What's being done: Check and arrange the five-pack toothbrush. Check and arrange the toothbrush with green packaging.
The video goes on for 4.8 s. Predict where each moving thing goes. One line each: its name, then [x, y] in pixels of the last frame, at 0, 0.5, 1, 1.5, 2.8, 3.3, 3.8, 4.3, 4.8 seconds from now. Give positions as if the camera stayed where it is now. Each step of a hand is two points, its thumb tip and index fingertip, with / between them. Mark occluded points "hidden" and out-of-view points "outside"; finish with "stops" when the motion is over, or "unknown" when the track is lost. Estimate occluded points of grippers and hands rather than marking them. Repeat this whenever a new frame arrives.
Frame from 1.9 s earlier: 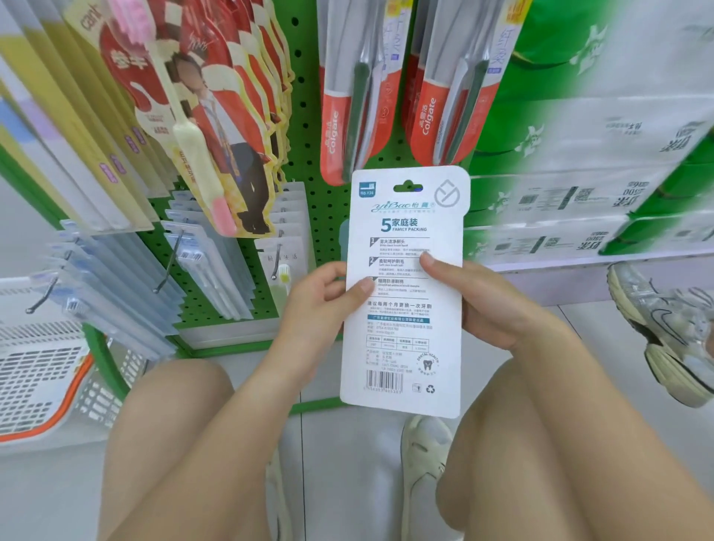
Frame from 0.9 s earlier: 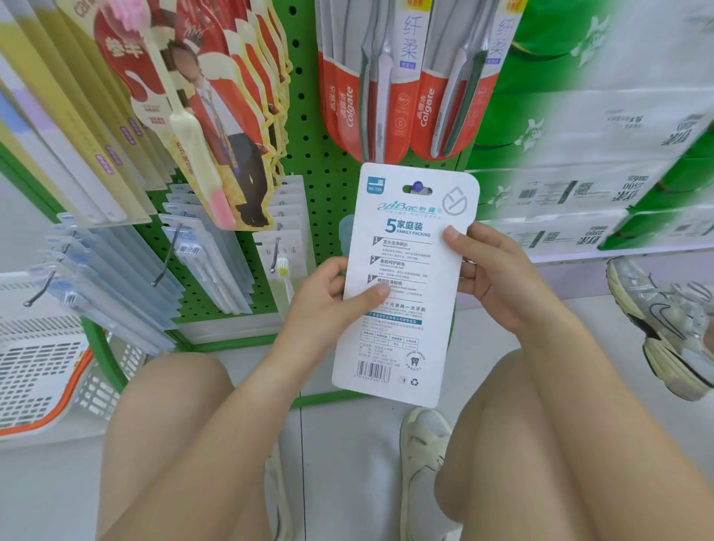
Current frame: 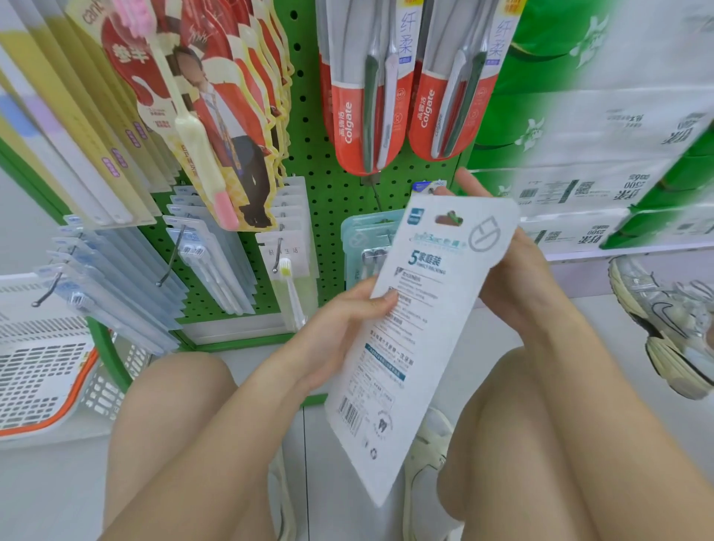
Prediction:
teal five-pack of toothbrushes: [415, 326] [393, 323] [422, 320] [398, 310] [379, 236] [367, 240] [373, 228] stops
lime-bristled toothbrush in green-white pack: [290, 284] [290, 284] [290, 284] [290, 284] [290, 284] [290, 284] [290, 284] [291, 293] [344, 309]
left hand: [399, 300]/[418, 286] [398, 304]/[417, 297] [402, 239]/[401, 254] [377, 264]/[383, 263] [350, 216]/[348, 194] [338, 260]/[347, 208] [223, 271]/[241, 255] [249, 272]/[265, 232] [246, 262]/[266, 250]
right hand: [454, 222]/[449, 179] [470, 249]/[457, 246] [446, 262]/[441, 261] [417, 254]/[413, 253] [396, 216]/[387, 199] [377, 209]/[368, 208] [293, 235]/[292, 218] [303, 236]/[299, 237] [354, 208]/[353, 216]

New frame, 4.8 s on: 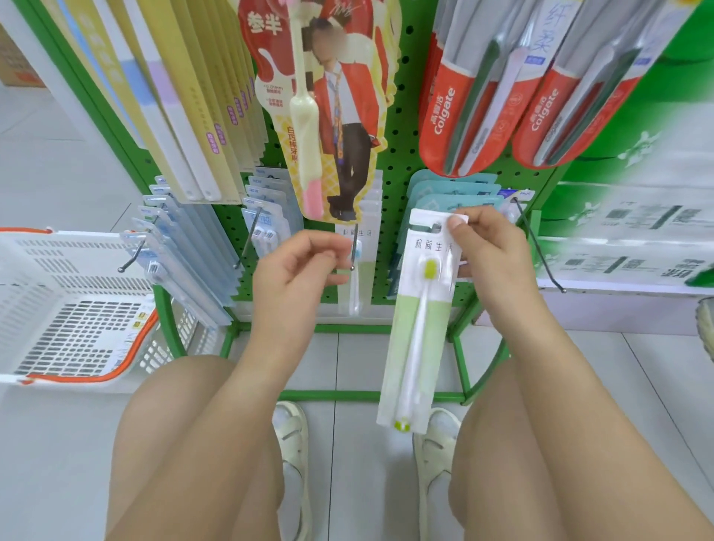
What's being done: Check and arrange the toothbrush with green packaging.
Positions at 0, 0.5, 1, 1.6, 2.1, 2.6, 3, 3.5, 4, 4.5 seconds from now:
lime-bristled toothbrush in green-white pack: [421, 320] [422, 319] [427, 295] [436, 294] [430, 282] [426, 304] [435, 292] [488, 261] [496, 254] [470, 247]
left hand: [326, 257]/[352, 248] [413, 287]/[419, 292] [408, 276]/[416, 280] [454, 341]/[436, 254] [445, 327]/[435, 236] [427, 244]/[428, 249] [423, 251]/[426, 243] [429, 344]/[424, 320] [427, 323]/[431, 297] [431, 315]/[426, 307]
right hand: [447, 213]/[445, 222] [485, 207]/[480, 215] [457, 217]/[442, 225] [459, 219]/[447, 216] [487, 191]/[449, 194] [434, 228]/[415, 208] [461, 216]/[432, 206] [555, 175]/[513, 172] [571, 178]/[534, 171] [542, 190]/[521, 183]

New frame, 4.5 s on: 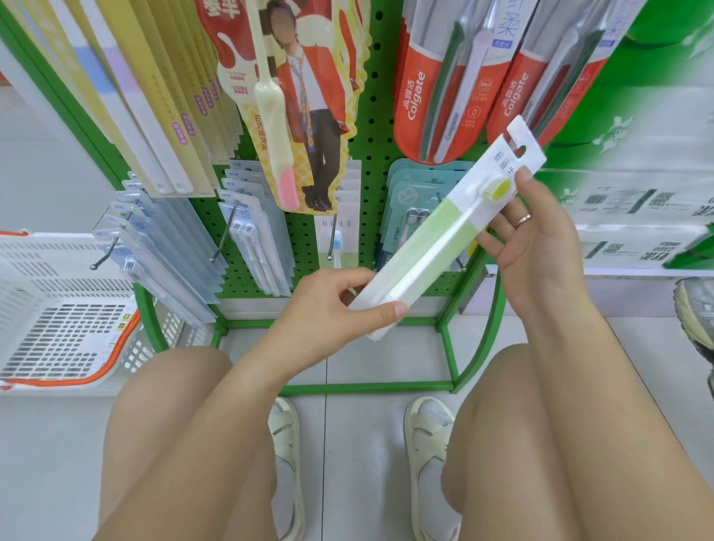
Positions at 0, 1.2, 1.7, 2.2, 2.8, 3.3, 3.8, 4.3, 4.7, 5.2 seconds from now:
lime-bristled toothbrush in green-white pack: [444, 232] [410, 298] [382, 300] [355, 286] [339, 283] [324, 283] [323, 278] [320, 284] [323, 287] [332, 276]
blue-bristled toothbrush in green-white pack: [338, 251] [338, 251] [338, 251] [338, 251] [338, 251] [338, 251] [329, 228] [345, 257] [356, 260] [404, 269]
left hand: [408, 301]/[404, 293] [431, 320]/[411, 268] [390, 306]/[378, 317] [293, 255]/[312, 242] [313, 240]/[332, 235] [314, 244]/[326, 245] [316, 243]/[329, 244] [316, 246]/[330, 235] [314, 247]/[332, 243] [303, 222]/[317, 208]
right hand: [513, 174]/[493, 168] [399, 244]/[417, 202] [422, 214]/[412, 219] [364, 236]/[358, 234] [346, 239]/[340, 242] [358, 212]/[351, 214] [347, 208]/[353, 199] [353, 214]/[348, 209] [365, 212]/[359, 205] [447, 190]/[441, 189]

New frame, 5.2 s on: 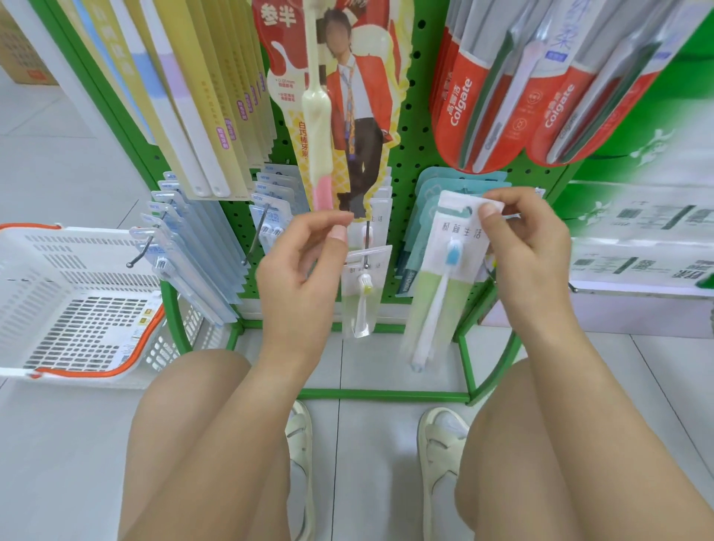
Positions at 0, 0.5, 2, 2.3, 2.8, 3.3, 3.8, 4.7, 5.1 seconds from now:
blue-bristled toothbrush in green-white pack: [445, 282] [457, 322] [440, 266] [481, 237] [506, 232] [512, 222] [472, 274] [446, 273] [448, 276]
left hand: [339, 229]/[353, 216] [470, 299]/[445, 255] [446, 292]/[442, 301] [444, 291]/[435, 318] [449, 330]/[455, 292] [454, 326]/[438, 301] [480, 350]/[450, 256] [440, 300]/[458, 282] [449, 297]/[466, 287]
right hand: [485, 202]/[479, 201] [493, 203]/[494, 206] [468, 203]/[473, 184] [527, 184]/[541, 173] [581, 181]/[571, 173] [602, 176]/[577, 187] [496, 207]/[520, 220] [440, 237]/[434, 233] [470, 216]/[471, 221]

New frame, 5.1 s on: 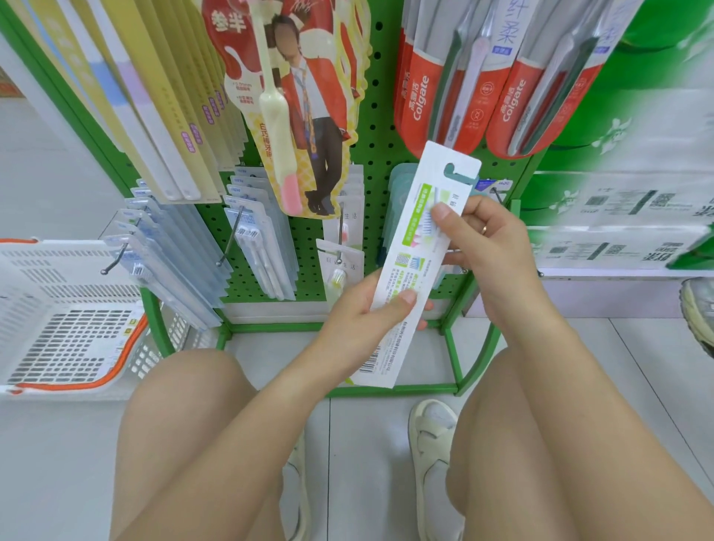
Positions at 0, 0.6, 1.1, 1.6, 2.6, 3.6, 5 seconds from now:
lime-bristled toothbrush in green-white pack: [338, 284] [338, 284] [338, 284] [335, 291] [335, 292] [330, 287] [346, 268]
blue-bristled toothbrush in green-white pack: [413, 265] [408, 283] [419, 280] [372, 271] [348, 242] stops
pink-bristled toothbrush in green-white pack: [345, 231] [345, 231] [345, 231] [345, 231] [345, 231] [363, 249] [425, 315]
left hand: [418, 287]/[433, 276] [426, 293]/[421, 272] [287, 232]/[300, 230] [323, 248]/[332, 250] [323, 248]/[332, 247] [323, 247]/[331, 248] [420, 262]/[417, 258]
right hand: [434, 208]/[435, 213] [445, 189]/[433, 198] [436, 212]/[428, 219] [383, 226]/[369, 219] [362, 235]/[343, 236] [369, 202]/[366, 205] [447, 213]/[455, 236]

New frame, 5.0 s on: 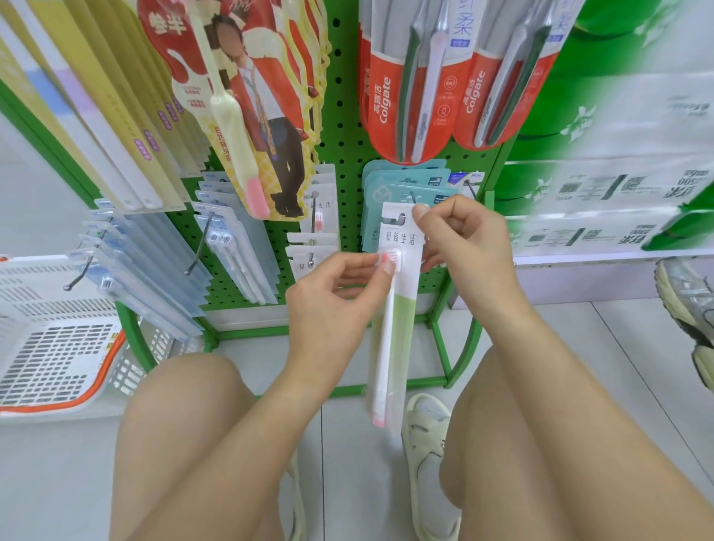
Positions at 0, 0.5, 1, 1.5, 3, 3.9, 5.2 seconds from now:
pink-bristled toothbrush in green-white pack: [394, 312] [392, 327] [399, 272] [410, 255] [470, 219] [428, 268] [372, 302]
left hand: [390, 259]/[387, 255] [381, 263]/[382, 256] [370, 254]/[372, 252] [396, 274]/[379, 308] [399, 297]/[408, 240] [394, 272]/[389, 236] [343, 248]/[351, 234]
right hand: [414, 208]/[423, 231] [413, 203]/[409, 250] [426, 198]/[414, 231] [438, 182]/[428, 199] [538, 149]/[520, 170] [435, 198]/[417, 213] [372, 278]/[380, 288]

